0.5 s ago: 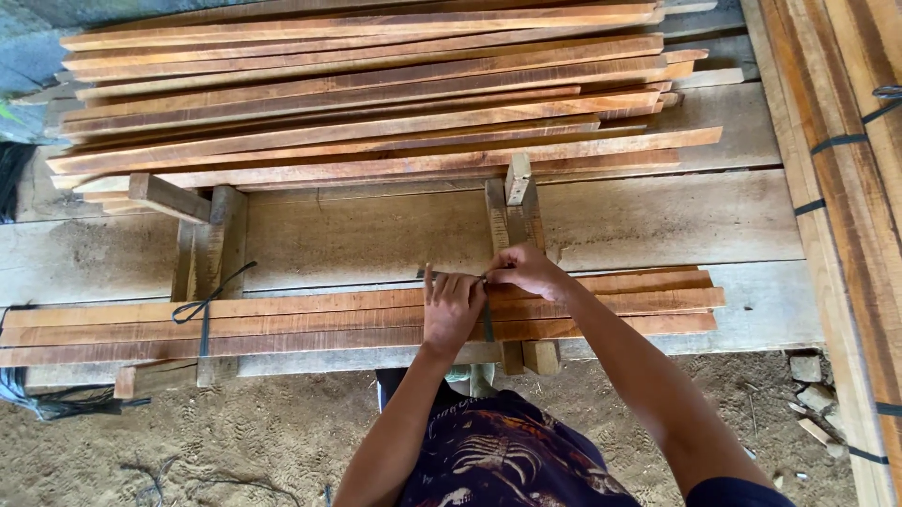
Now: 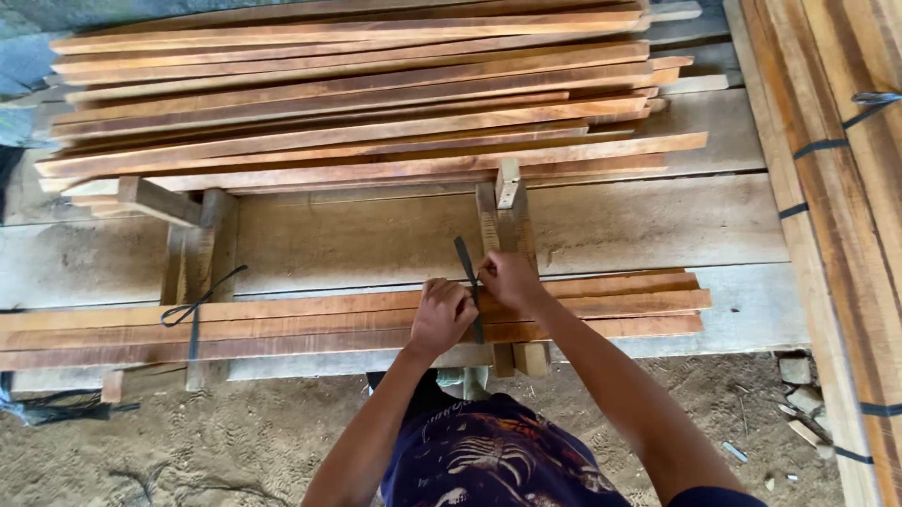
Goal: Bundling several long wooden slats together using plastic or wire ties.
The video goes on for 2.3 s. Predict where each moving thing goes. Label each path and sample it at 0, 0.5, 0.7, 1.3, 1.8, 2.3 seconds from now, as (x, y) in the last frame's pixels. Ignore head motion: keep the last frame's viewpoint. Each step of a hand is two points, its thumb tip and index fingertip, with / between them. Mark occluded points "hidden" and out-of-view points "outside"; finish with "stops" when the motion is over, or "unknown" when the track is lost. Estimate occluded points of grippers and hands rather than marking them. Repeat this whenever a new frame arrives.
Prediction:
black plastic tie strap: (474, 286) (482, 292) (481, 291) (479, 300) (491, 305) (505, 292)
bundle of long wooden slats: (355, 323) (355, 323) (355, 323) (355, 323) (338, 331) (356, 328)
left hand: (473, 299)/(469, 304) (477, 294)/(472, 309) (476, 298)/(471, 313) (470, 305)/(464, 318) (433, 295)/(426, 300) (291, 311)/(272, 284)
right hand: (480, 275)/(481, 274) (479, 254)/(499, 274) (473, 251)/(497, 270) (480, 255)/(500, 271) (484, 259)/(499, 266) (432, 308)/(448, 277)

